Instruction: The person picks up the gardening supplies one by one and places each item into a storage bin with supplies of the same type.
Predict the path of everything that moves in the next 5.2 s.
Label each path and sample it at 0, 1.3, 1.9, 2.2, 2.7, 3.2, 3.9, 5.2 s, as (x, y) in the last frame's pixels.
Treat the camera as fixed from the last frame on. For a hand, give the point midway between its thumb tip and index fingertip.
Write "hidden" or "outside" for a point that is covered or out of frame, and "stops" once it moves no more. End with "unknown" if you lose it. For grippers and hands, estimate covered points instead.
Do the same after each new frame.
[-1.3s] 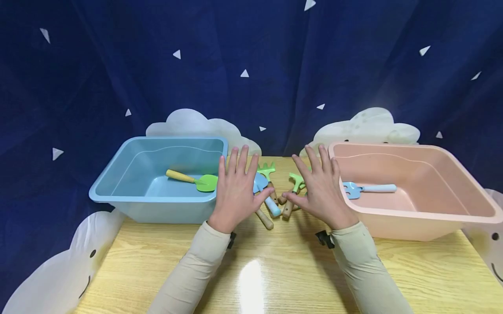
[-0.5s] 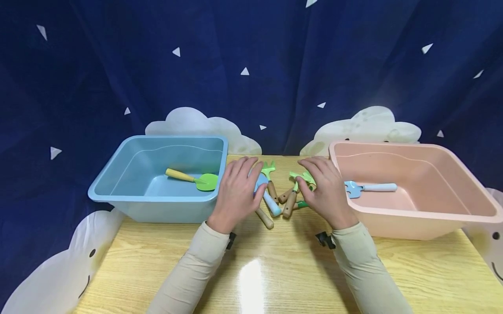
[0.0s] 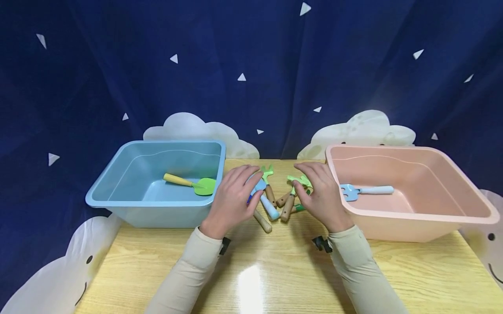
left hand: (264, 180) (208, 185) (177, 195) (173, 199) (167, 202) stops
right hand: (297, 173) (275, 183) (257, 194) (251, 199) (245, 204) (245, 207) (255, 201) (246, 217)

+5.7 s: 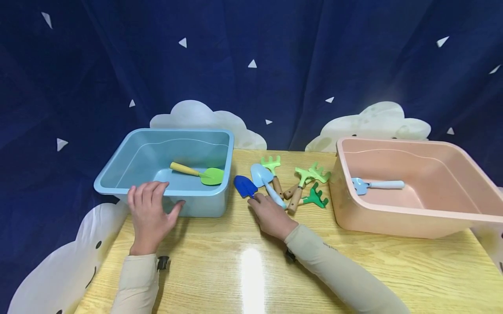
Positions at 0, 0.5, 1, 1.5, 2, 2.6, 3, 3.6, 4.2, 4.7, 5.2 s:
dark blue shovel with wooden handle: (255, 197) (252, 199) (252, 200) (250, 203) (249, 204) (250, 207) (249, 208) (257, 196) (260, 167) (259, 143) (247, 123)
right hand: (253, 205) (257, 205) (257, 207) (255, 209) (256, 211) (256, 213) (256, 215) (264, 205) (265, 176) (263, 154) (256, 134)

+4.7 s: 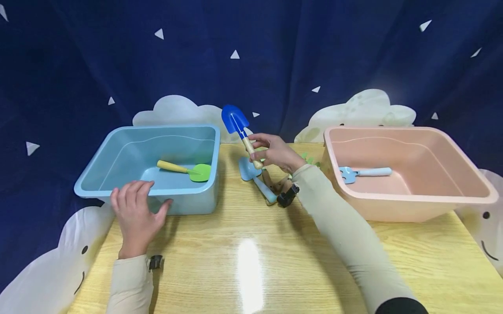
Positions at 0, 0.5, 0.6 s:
dark blue shovel with wooden handle: (244, 138) (231, 118) (226, 118)
right hand: (251, 148) (242, 128) (237, 127)

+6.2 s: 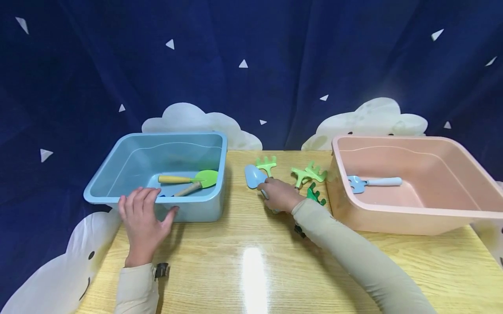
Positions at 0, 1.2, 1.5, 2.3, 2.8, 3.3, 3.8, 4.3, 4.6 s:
light blue shovel: (262, 188) (262, 186) (263, 186) (258, 189) (253, 193) (252, 196) (254, 184) (254, 170) (256, 163)
right hand: (263, 194) (266, 190) (268, 189) (263, 189) (260, 194) (259, 197) (263, 188) (264, 178) (265, 172)

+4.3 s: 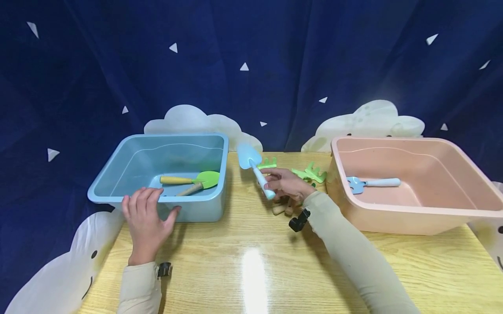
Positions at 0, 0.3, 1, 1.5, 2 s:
light blue shovel: (255, 170) (257, 163) (249, 145) (244, 134) (227, 124)
right hand: (264, 178) (265, 172) (258, 157) (255, 145) (242, 134)

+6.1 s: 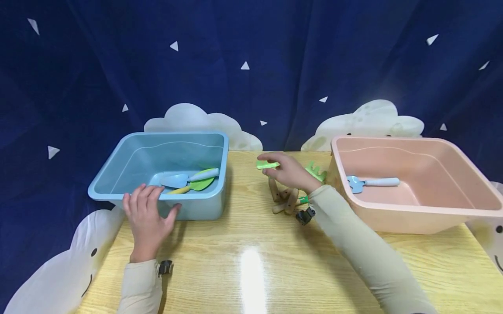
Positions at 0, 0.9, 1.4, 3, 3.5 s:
left hand: (173, 196) (172, 196) (172, 197) (284, 184) (289, 181)
right hand: (263, 165) (288, 183) (294, 192) (441, 169) unknown

